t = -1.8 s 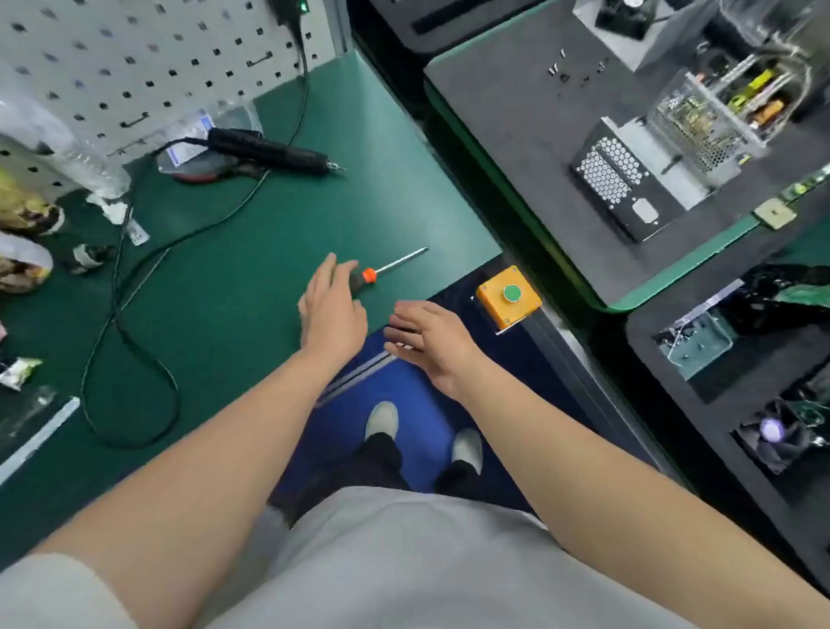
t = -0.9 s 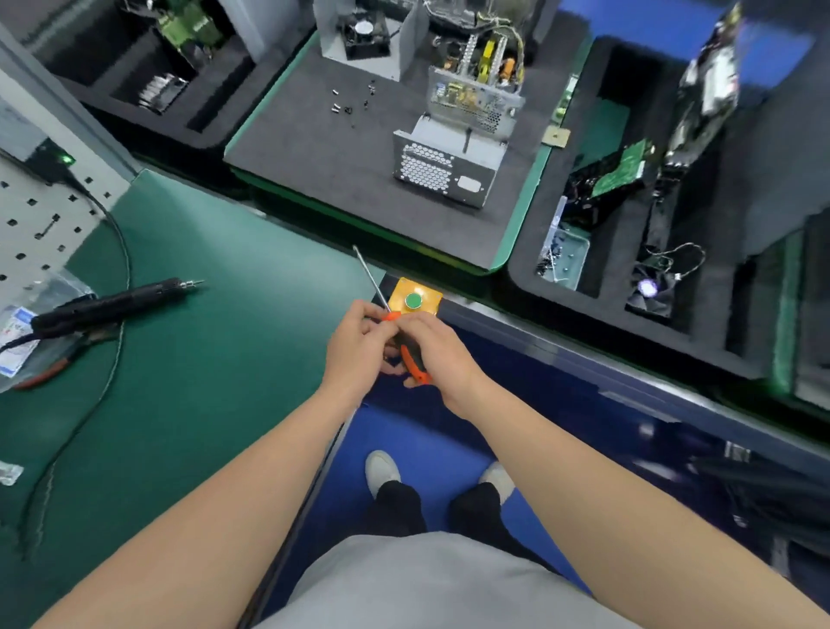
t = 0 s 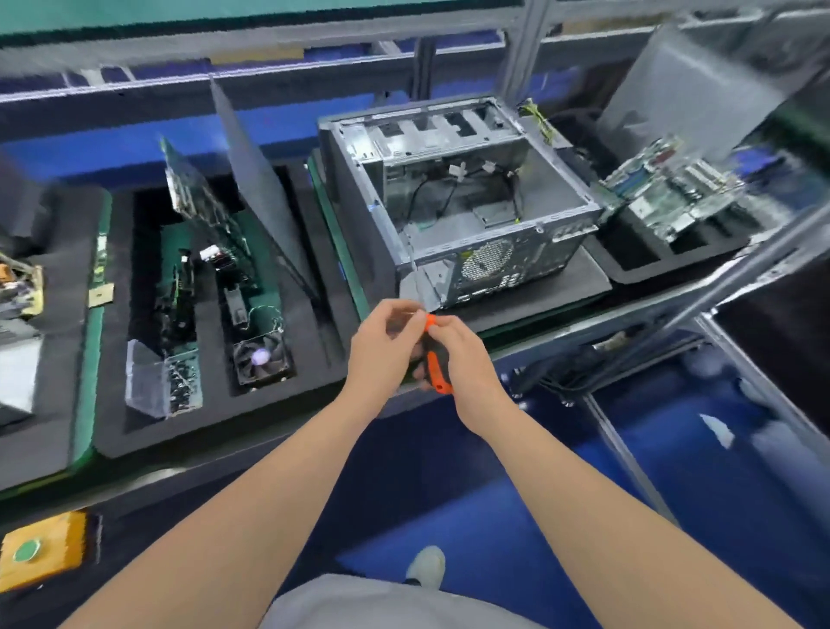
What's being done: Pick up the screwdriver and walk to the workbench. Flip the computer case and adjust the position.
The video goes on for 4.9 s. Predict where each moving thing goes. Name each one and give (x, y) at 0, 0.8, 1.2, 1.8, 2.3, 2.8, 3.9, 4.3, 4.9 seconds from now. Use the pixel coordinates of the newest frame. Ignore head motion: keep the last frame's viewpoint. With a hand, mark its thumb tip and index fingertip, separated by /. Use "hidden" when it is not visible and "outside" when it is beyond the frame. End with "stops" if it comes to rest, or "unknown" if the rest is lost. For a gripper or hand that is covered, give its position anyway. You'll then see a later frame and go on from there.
orange-handled screwdriver: (429, 322) (609, 270) (588, 264) (569, 264) stops
open computer case: (456, 201) (456, 201) (456, 201) (456, 201) (456, 201) (459, 195) (415, 114) (421, 75) (437, 73)
left hand: (420, 314)/(421, 310) (606, 269)/(614, 263) (607, 261)/(609, 259) (593, 263)/(590, 259) (589, 209)/(580, 190) (532, 240)/(507, 236) (461, 18)/outside outside outside
right hand: (430, 329)/(415, 332) (615, 265)/(604, 273) (608, 251)/(605, 261) (594, 254)/(598, 256) (605, 172)/(600, 167) (543, 239)/(540, 224) (466, 25)/(524, 23) outside outside

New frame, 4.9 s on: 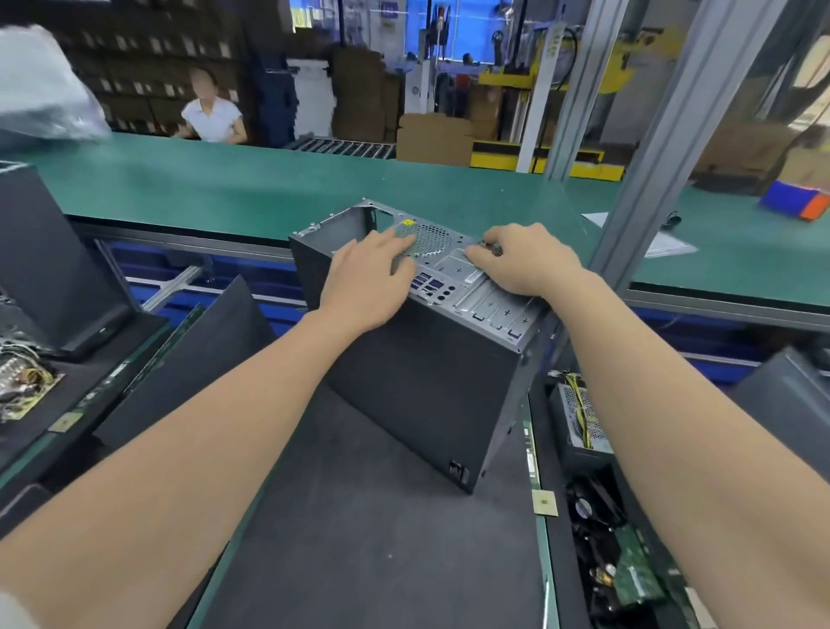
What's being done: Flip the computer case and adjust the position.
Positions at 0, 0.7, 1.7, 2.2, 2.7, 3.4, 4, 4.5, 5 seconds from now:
open computer case: (428, 337) (449, 342) (419, 367) (438, 357) (441, 354) (417, 337) (420, 309) (423, 305) (412, 304)
left hand: (406, 256)/(411, 235) (441, 260)/(381, 230) (403, 262)/(403, 235) (405, 376)/(304, 321) (343, 368)/(300, 292) (315, 376)/(317, 353) (332, 338)/(329, 328) (337, 334)/(337, 318) (426, 365)/(421, 365)
right hand: (467, 244)/(486, 252) (506, 273)/(537, 297) (465, 285)/(474, 352) (526, 315)/(560, 315) (536, 350)/(539, 343) (499, 399)/(504, 383) (494, 366)/(495, 360) (496, 357)/(498, 347) (496, 374)/(505, 353)

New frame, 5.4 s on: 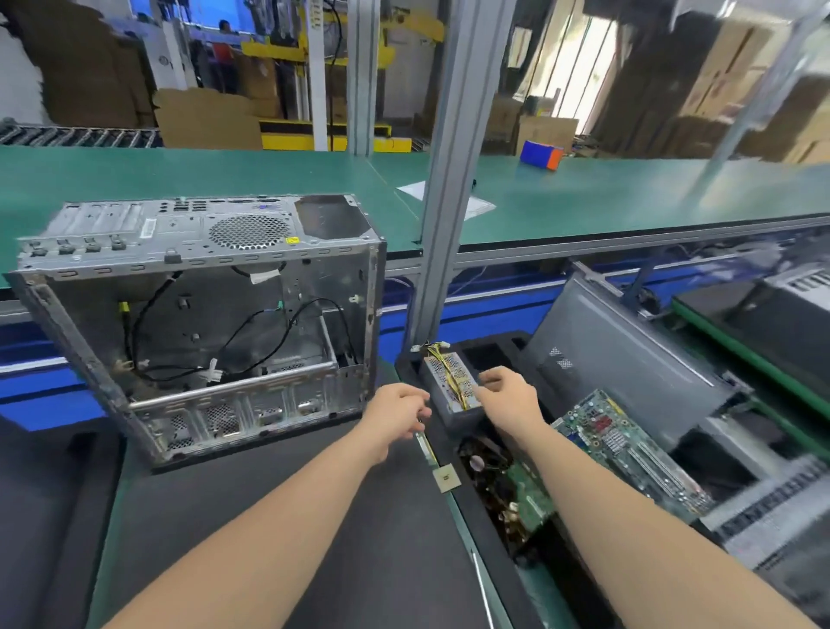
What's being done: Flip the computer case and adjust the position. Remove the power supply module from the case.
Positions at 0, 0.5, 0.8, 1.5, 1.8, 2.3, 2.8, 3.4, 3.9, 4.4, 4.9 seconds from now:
grey power supply with yellow wires: (453, 384) (454, 377) (452, 370) (447, 360) (445, 412) (303, 544) (272, 557) (279, 596) (267, 614) (266, 586) (261, 504)
left hand: (411, 402)/(427, 401) (461, 384)/(441, 381) (470, 372)/(436, 379) (456, 346)/(403, 358) (434, 393)/(403, 385) (272, 530)/(252, 523) (231, 514)/(149, 508) outside/(242, 542) outside/(222, 590) (199, 579)/(223, 527) (161, 527)/(238, 541)
right hand: (476, 387)/(478, 379) (443, 411)/(478, 397) (450, 395)/(475, 385) (466, 376)/(468, 370) (488, 387)/(490, 388) (358, 478)/(359, 486) (329, 490)/(331, 508) (332, 547)/(345, 573) (362, 627)/(284, 514) outside/(297, 520) (295, 506)/(299, 435)

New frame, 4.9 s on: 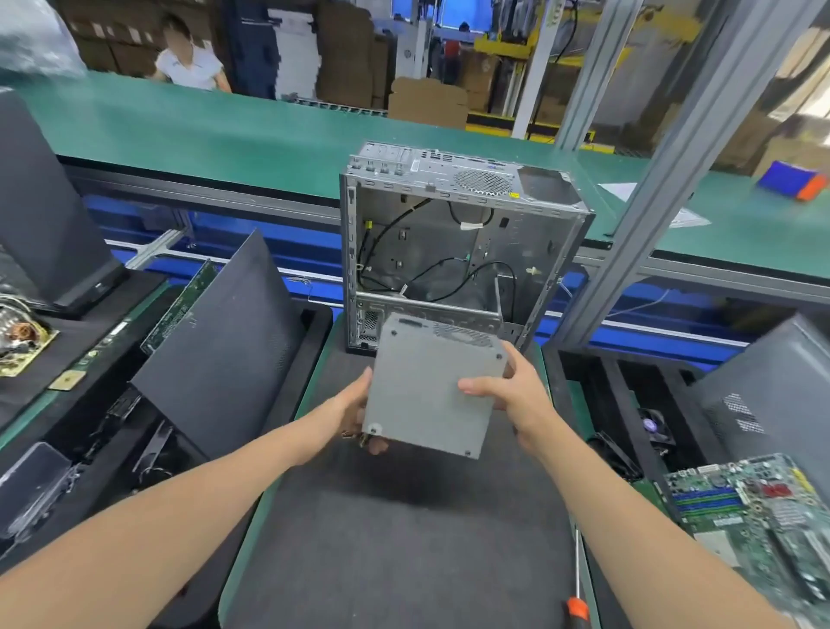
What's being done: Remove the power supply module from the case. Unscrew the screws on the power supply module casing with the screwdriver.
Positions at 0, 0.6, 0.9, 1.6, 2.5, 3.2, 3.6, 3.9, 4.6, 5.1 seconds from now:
orange-handled screwdriver: (577, 607) (577, 607) (577, 607) (577, 607) (577, 607) (608, 543) (495, 398) (449, 341) (431, 342) (421, 345)
grey power supply with yellow wires: (433, 385) (441, 431) (433, 443) (433, 447) stops
left hand: (375, 366)/(403, 409) (374, 450)/(355, 447) (343, 484)/(329, 474) (334, 480)/(328, 465) (559, 551)/(580, 554) (560, 506)/(594, 510) (443, 391)/(444, 392) (403, 370)/(424, 374) (399, 387)/(412, 391) (395, 389)/(407, 392)
right hand: (463, 392)/(472, 349) (467, 421)/(467, 422) (459, 426)/(477, 432) (458, 427)/(486, 441) (589, 581)/(608, 580) (593, 549)/(593, 534) (491, 390)/(506, 383) (454, 321)/(468, 322) (433, 322)/(452, 321) (422, 322)/(440, 319)

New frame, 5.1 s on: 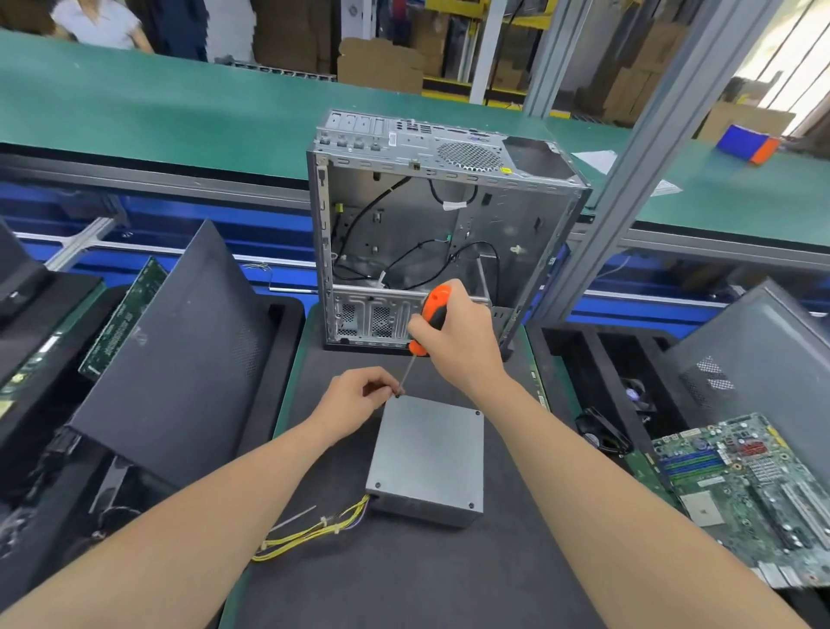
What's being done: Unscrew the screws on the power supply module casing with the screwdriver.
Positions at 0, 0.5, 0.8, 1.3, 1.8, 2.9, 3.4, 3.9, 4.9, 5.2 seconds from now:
orange-handled screwdriver: (419, 346) (419, 346) (417, 346) (415, 347) (414, 343) (400, 351) (404, 345) (403, 354) stops
left hand: (385, 389)/(399, 391) (385, 389)/(400, 390) (385, 389)/(402, 390) (404, 394)/(412, 388) (398, 397)/(408, 391) stops
right hand: (415, 318)/(435, 313) (415, 319)/(434, 312) (412, 319)/(432, 311) (417, 330)/(431, 312) (417, 306)/(429, 311) (397, 331)/(400, 326) (397, 309)/(407, 311) (386, 310)/(404, 299) (411, 309)/(419, 307) (404, 332)/(408, 328)

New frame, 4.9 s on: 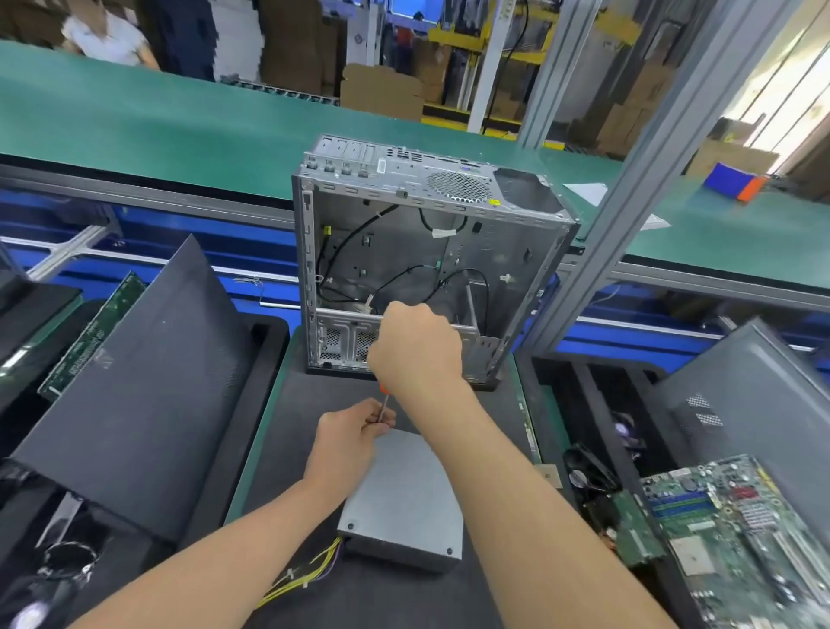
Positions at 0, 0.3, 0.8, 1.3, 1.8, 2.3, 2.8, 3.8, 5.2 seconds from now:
left hand: (376, 424)/(389, 424) (378, 427)/(390, 421) (375, 426)/(388, 424) (377, 426)/(388, 421) (375, 426)/(384, 424) (376, 425)/(390, 424) (377, 426)/(385, 422) (396, 384)/(393, 376) (399, 387)/(403, 368)
right hand: (393, 338)/(400, 337) (385, 363)/(388, 359) (395, 339)/(402, 334) (370, 357)/(375, 339) (374, 340)/(379, 337) (372, 326)/(396, 333) (373, 345)/(388, 337) (380, 364)/(387, 341) (379, 352)/(387, 339)

